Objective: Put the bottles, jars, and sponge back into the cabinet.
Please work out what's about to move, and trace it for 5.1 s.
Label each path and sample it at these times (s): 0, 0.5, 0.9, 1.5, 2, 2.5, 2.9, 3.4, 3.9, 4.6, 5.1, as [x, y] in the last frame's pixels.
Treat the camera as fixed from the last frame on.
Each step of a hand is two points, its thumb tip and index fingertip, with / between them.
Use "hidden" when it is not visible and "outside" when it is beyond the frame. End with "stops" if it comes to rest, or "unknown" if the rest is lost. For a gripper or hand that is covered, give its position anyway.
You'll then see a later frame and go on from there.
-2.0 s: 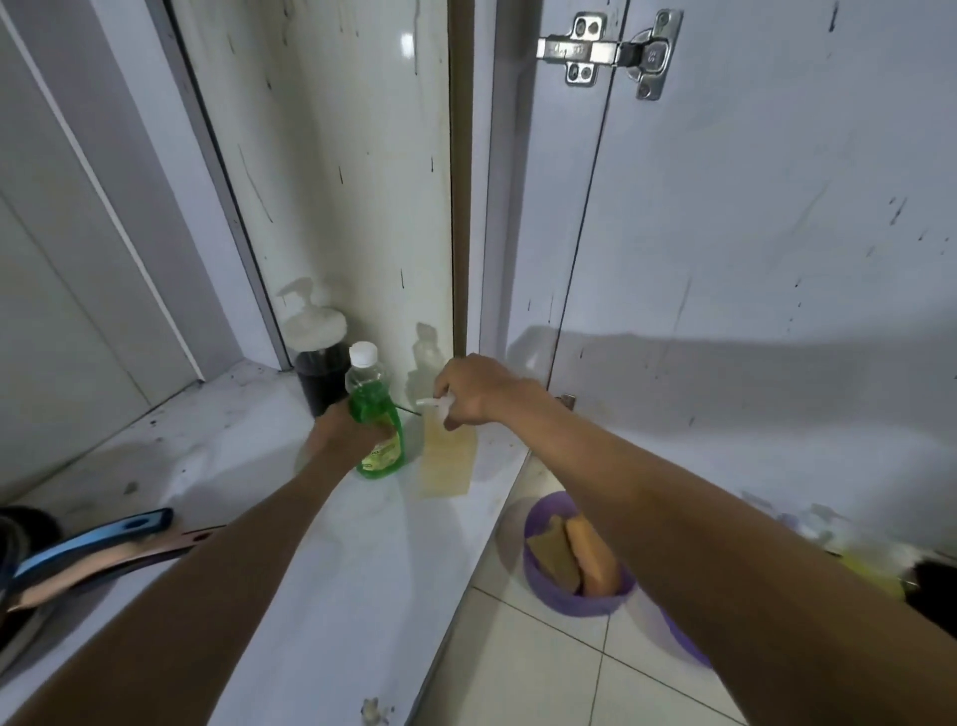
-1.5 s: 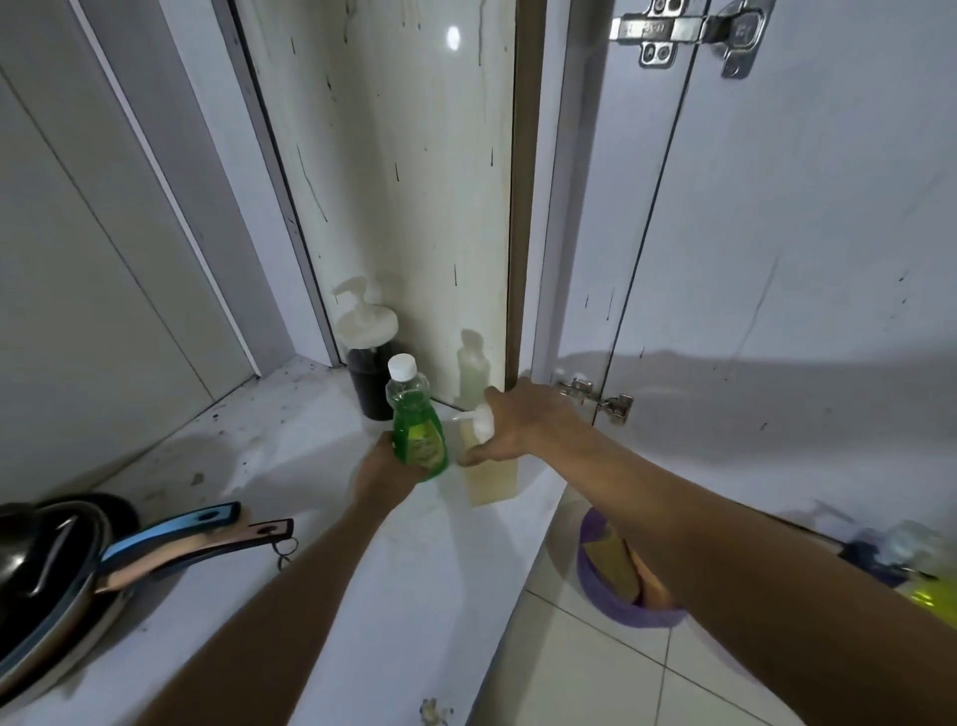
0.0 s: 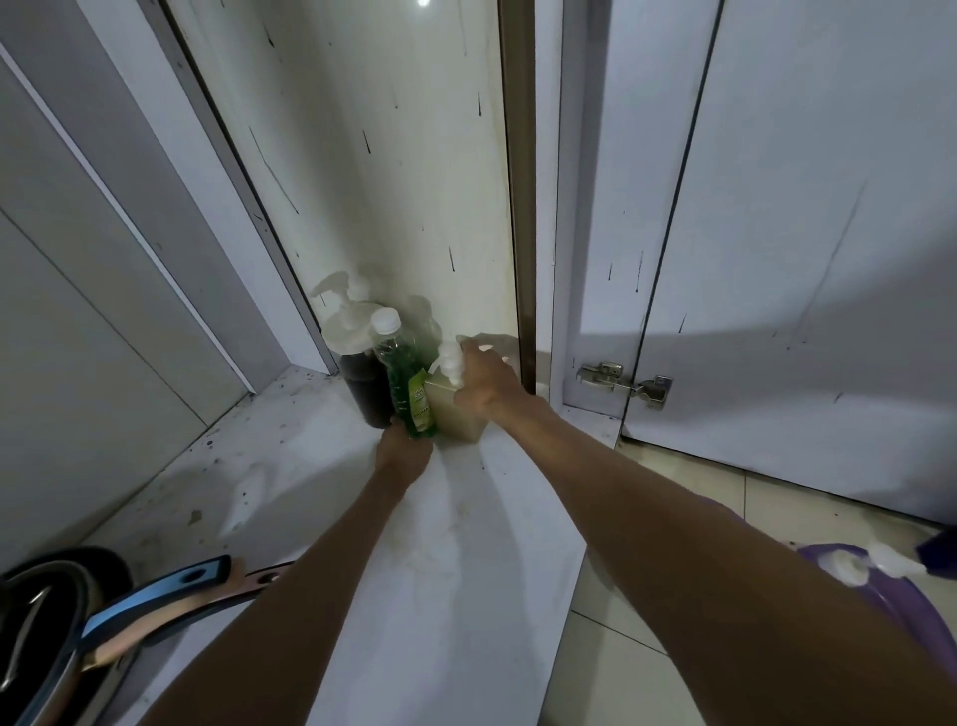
small blue pump bottle: [941, 552] [941, 552] [941, 552] [941, 552] outside [892, 477] [652, 417] [495, 445] [441, 465] [470, 461] [512, 444]
small yellow pump bottle: outside outside outside outside outside outside [730, 435] [548, 467] [526, 466] [494, 426] [491, 404]
left hand: [429, 443]/[418, 433] [433, 435]/[407, 414] [524, 503]/[507, 453] outside/[915, 460] outside [907, 481]/[875, 450] [660, 418]/[636, 408] [493, 445]/[477, 449] [444, 466]/[427, 461] [477, 467]/[455, 455] [527, 450]/[493, 445]
right hand: [457, 395]/[460, 338] [458, 391]/[461, 359] [587, 492]/[583, 414] outside outside outside [733, 403]/[752, 386] [539, 432]/[567, 425] [523, 436]/[528, 428] [467, 380]/[500, 392] [472, 369]/[504, 377]

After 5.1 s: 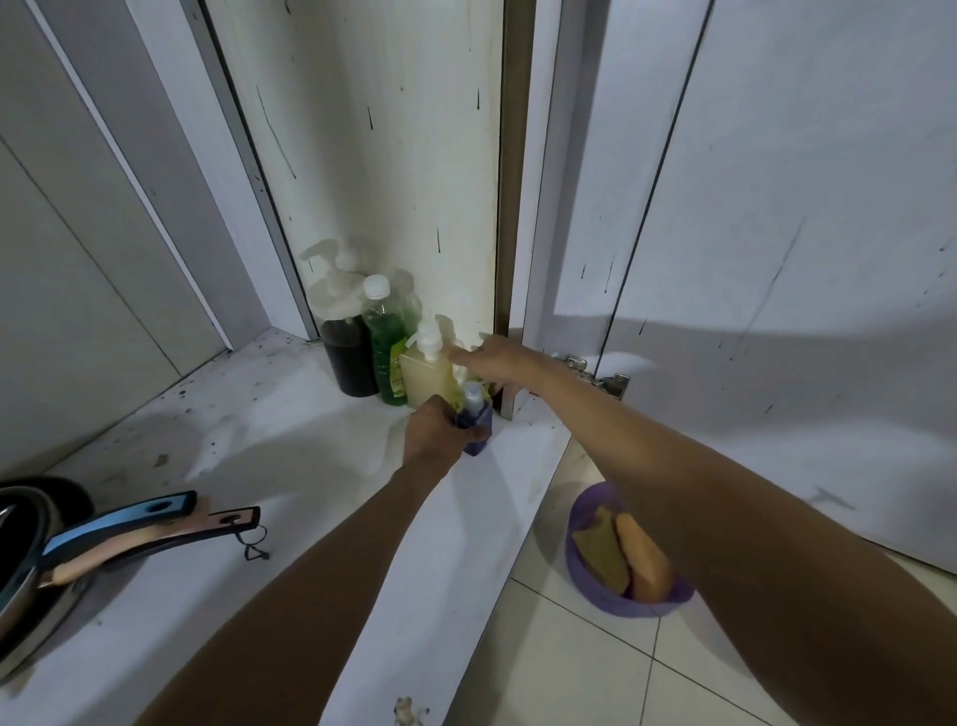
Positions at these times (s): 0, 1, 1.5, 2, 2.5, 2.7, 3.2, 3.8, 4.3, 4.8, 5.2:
small blue pump bottle: [476, 422] [485, 394] [486, 401] stops
dark pink and tan sponge: [600, 551] [600, 551] [600, 551] [606, 518] [465, 433] [448, 452] [454, 458] [442, 469] stops
bright pink and orange sponge: [643, 558] [643, 558] [643, 558] [650, 535] [525, 443] [497, 464] [512, 486] [530, 486] stops
purple dispenser tub: [622, 572] [622, 572] [622, 572] [622, 572] [622, 572] [622, 572] [622, 572] [622, 572] [626, 564] [660, 565] [677, 597]
purple dispenser lid with white pump: [775, 624] [775, 624] [775, 624] [775, 624] [775, 624] [775, 624] [775, 624] [775, 624] [773, 605] [750, 509] [709, 537]
left hand: [489, 428]/[458, 421] [502, 409]/[443, 404] [608, 509]/[575, 482] [603, 532]/[582, 497] [454, 455]/[444, 412] [433, 490]/[438, 434] [464, 491]/[460, 451] [620, 501]/[628, 456] [661, 505]/[664, 504] [617, 527]/[606, 526] [638, 477]/[638, 489]
right hand: [446, 346]/[476, 359] [508, 374]/[491, 365] [633, 480]/[612, 462] [663, 518]/[644, 481] [546, 450]/[535, 411] [520, 482]/[501, 436] [509, 497]/[505, 460] [826, 560]/[784, 517] [768, 552]/[755, 547] [779, 506]/[767, 501] [750, 519]/[745, 520]

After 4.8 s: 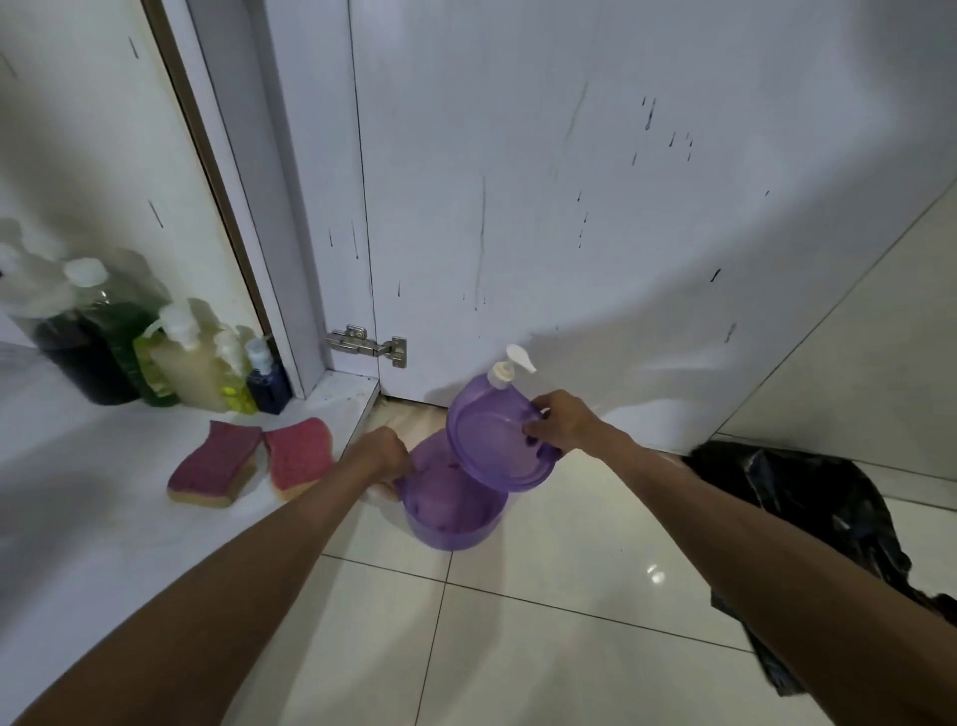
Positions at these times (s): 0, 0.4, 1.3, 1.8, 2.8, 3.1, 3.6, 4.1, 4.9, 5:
dark pink and tan sponge: [215, 463] [215, 463] [215, 463] [215, 463] [215, 463] [215, 463] [227, 455] [269, 451] [464, 476] [466, 475]
bright pink and orange sponge: [299, 455] [299, 455] [299, 455] [299, 455] [299, 455] [299, 455] [278, 461] [352, 443] [484, 411] [480, 407]
purple dispenser tub: [450, 501] [464, 524] [466, 526] [460, 528] [454, 521] stops
purple dispenser lid with white pump: [501, 434] [468, 470] [461, 482] [455, 472] [455, 476] [455, 464] stops
left hand: [410, 477]/[402, 479] [420, 428]/[424, 439] [431, 451]/[427, 454] [431, 475]/[428, 422] [433, 456]/[441, 416] [366, 399]/[366, 378] [254, 475]/[190, 435] [264, 488]/[239, 434] [448, 507]/[451, 450] [444, 507]/[449, 452]
right hand: [531, 428]/[526, 425] [513, 444]/[513, 445] [503, 460]/[511, 464] [481, 462]/[489, 426] [479, 474]/[480, 433] [452, 404]/[465, 351] [255, 488]/[302, 420] [378, 474]/[368, 419] [479, 448]/[493, 393] [483, 441]/[489, 392]

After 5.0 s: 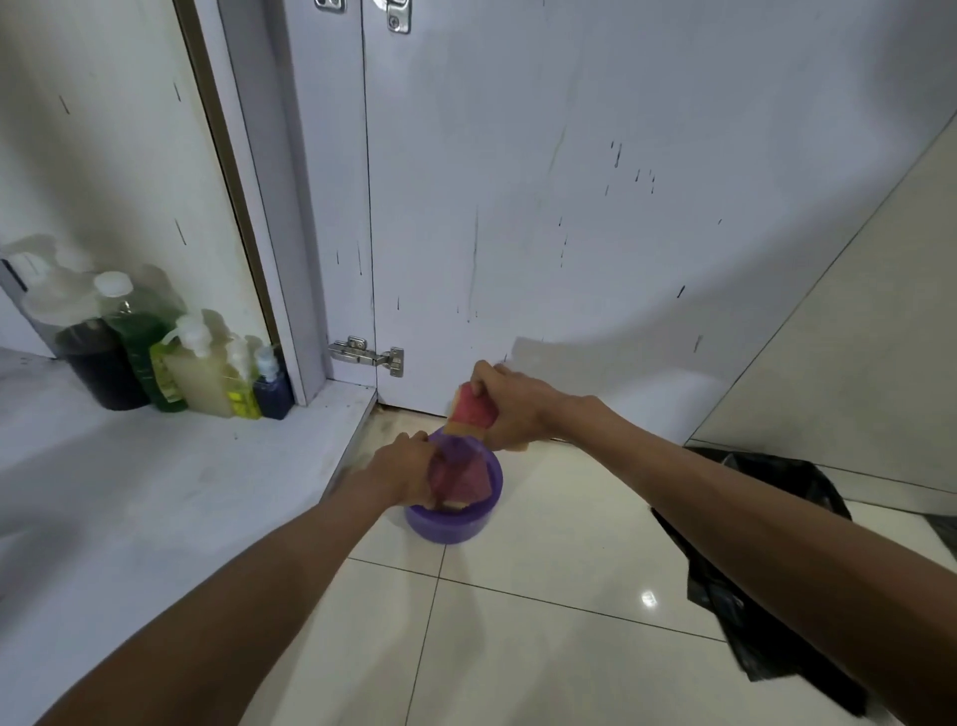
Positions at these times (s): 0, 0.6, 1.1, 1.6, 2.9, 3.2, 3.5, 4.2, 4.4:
dark pink and tan sponge: [459, 476] [454, 490] [449, 502] [406, 448] [60, 472] [58, 472] [59, 473] [21, 468] [18, 465]
bright pink and orange sponge: [473, 409] [438, 475] [456, 475] [410, 419] [54, 436] [54, 437] [54, 439] [20, 430] [22, 427]
purple dispenser tub: [452, 521] [452, 521] [452, 521] [397, 468] [44, 495] [46, 496] [46, 496] [19, 496] [19, 493]
purple dispenser lid with white pump: [462, 449] [462, 449] [462, 449] [403, 401] [18, 433] [20, 434] [19, 436] outside outside
left hand: [438, 505]/[443, 455] [408, 525]/[401, 456] [444, 446]/[424, 475] [399, 407]/[383, 421] outside [41, 340]/[6, 373] [32, 369]/[14, 374] outside outside
right hand: [475, 439]/[481, 395] [432, 504]/[436, 447] [486, 454]/[504, 437] [431, 401]/[443, 425] [80, 422]/[118, 437] [80, 425]/[116, 438] [79, 426]/[122, 435] [25, 432]/[83, 440] [31, 437]/[85, 437]

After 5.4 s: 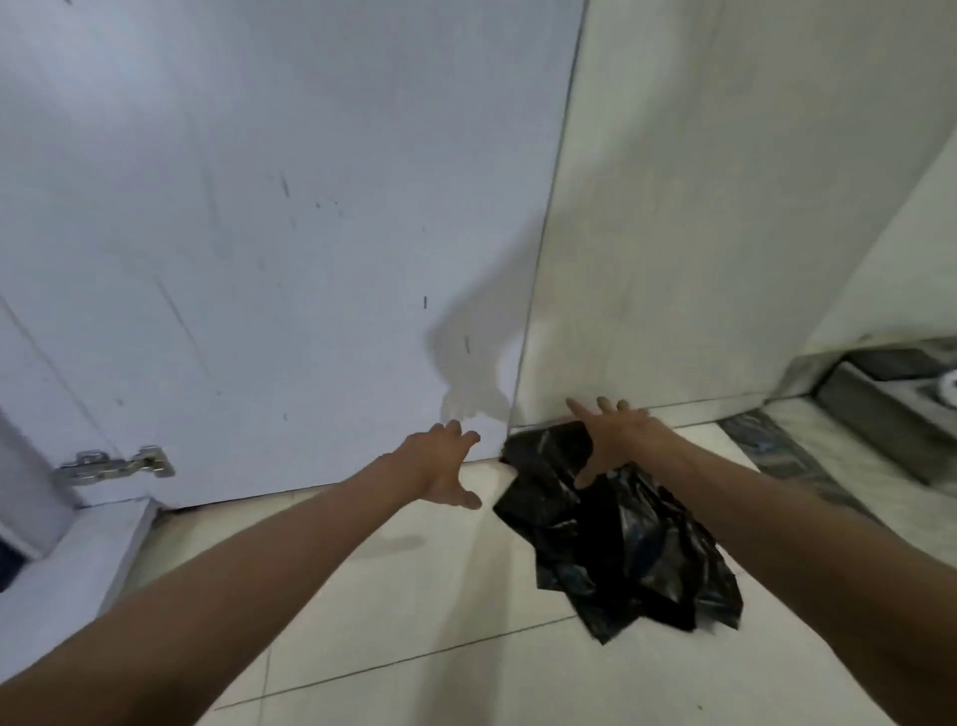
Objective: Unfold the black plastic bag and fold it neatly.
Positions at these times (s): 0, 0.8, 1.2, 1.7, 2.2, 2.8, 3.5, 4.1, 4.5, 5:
black plastic bag with handles: [613, 531] [611, 532] [540, 538] [393, 538] [297, 568] [277, 590] [307, 572] [314, 562] [201, 542] [137, 601]
bunch of crumpled black plastic bags: [628, 561] [611, 575] [555, 581] [410, 578] [316, 603] [303, 631] [327, 605] [347, 592] [362, 598] [357, 665]
left hand: [480, 500]/[477, 430] [586, 523]/[599, 489] [516, 498]/[511, 490] [338, 507]/[334, 507] [236, 580]/[226, 574] [305, 635]/[215, 599] [347, 633]/[258, 607] [197, 529]/[193, 532] [77, 428]/[62, 441] outside
right hand: [575, 485]/[571, 394] [646, 528]/[631, 517] [569, 501]/[573, 490] [400, 493]/[396, 487] [307, 521]/[295, 525] [317, 590]/[263, 549] [344, 553]/[342, 565] [264, 487]/[233, 456] [214, 495]/[179, 394] [166, 419]/[130, 435]

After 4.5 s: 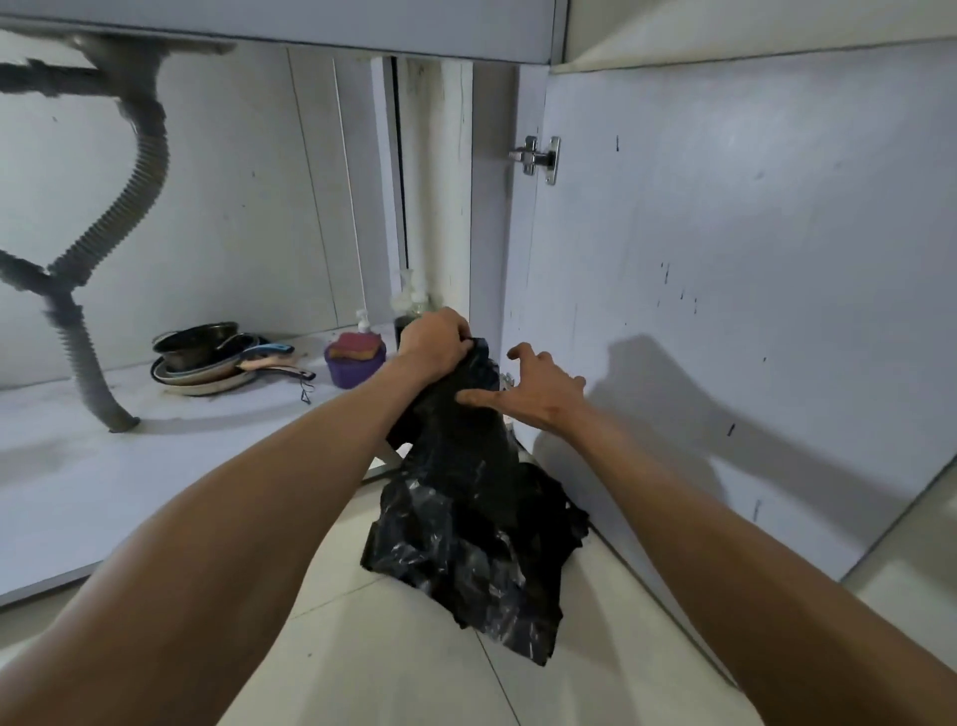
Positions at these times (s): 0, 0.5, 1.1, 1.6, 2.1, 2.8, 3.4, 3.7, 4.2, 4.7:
black plastic bag with handles: [453, 419] [407, 400] [204, 487] [85, 501] [56, 585] [7, 556] [56, 601] [90, 714] outside outside
bunch of crumpled black plastic bags: [481, 546] [444, 570] stops
left hand: [468, 337]/[465, 340] [391, 308]/[385, 308] [183, 440]/[161, 325] outside outside outside outside outside outside outside
right hand: [459, 395]/[512, 354] [480, 351]/[468, 349] [230, 359]/[240, 366] [84, 481]/[145, 356] [29, 382]/[14, 380] [71, 407]/[41, 389] [188, 645]/[162, 629] outside outside outside/[257, 706]

